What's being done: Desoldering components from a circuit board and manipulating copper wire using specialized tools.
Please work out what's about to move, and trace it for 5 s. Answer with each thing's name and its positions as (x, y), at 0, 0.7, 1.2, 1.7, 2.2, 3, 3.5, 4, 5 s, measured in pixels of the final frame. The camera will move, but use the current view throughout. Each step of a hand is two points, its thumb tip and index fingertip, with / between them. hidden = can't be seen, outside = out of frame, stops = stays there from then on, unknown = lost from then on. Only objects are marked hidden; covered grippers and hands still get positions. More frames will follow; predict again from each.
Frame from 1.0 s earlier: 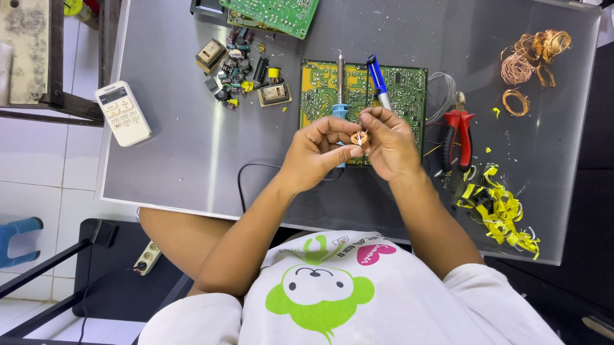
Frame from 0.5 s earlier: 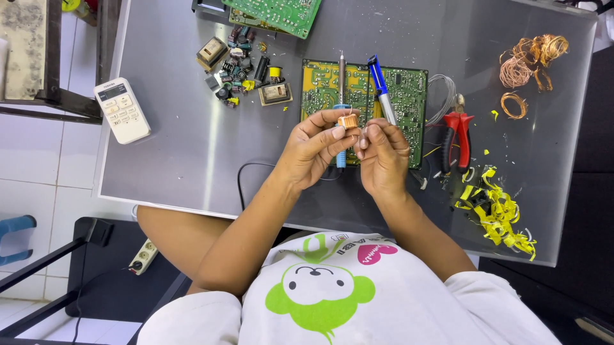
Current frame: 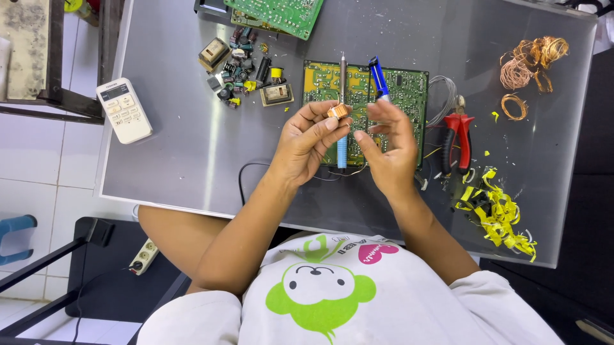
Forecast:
small copper wire coil: (338, 112) (344, 125) (352, 135) (340, 115) (332, 114) (338, 129) (347, 138) (342, 125) (343, 129)
left hand: (335, 121)/(338, 105) (342, 133)/(344, 119) (351, 143)/(354, 124) (342, 121)/(337, 106) (333, 122)/(330, 106) (338, 134)/(338, 120) (342, 144)/(344, 129) (340, 132)/(340, 118) (346, 135)/(343, 124)
right hand: (355, 133)/(381, 102) (360, 135)/(358, 130) (352, 127)/(348, 125) (347, 155)/(339, 141) (354, 136)/(355, 110) (356, 127)/(353, 121) (360, 124)/(354, 122) (349, 128)/(347, 124) (351, 137)/(345, 135)

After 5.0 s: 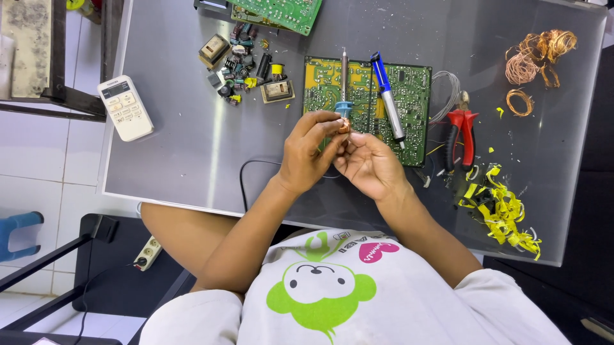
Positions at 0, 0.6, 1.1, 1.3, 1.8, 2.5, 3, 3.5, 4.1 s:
small copper wire coil: (343, 126) (346, 130) (348, 134) (347, 135) (346, 129) (348, 131) (346, 132) (445, 68) (499, 72)
left hand: (346, 132)/(343, 121) (347, 140)/(342, 116) (348, 139)/(347, 121) (343, 137)/(345, 123) (342, 134)/(343, 117) (347, 139)/(348, 119) (345, 140)/(344, 118) (337, 129)/(299, 77) (310, 135)/(290, 107)
right hand: (352, 133)/(345, 132) (354, 131)/(346, 126) (356, 135)/(352, 133) (354, 135)/(350, 133) (352, 130)/(348, 131) (349, 135)/(354, 120) (351, 130)/(350, 125) (455, 66)/(458, 63) (488, 69)/(499, 59)

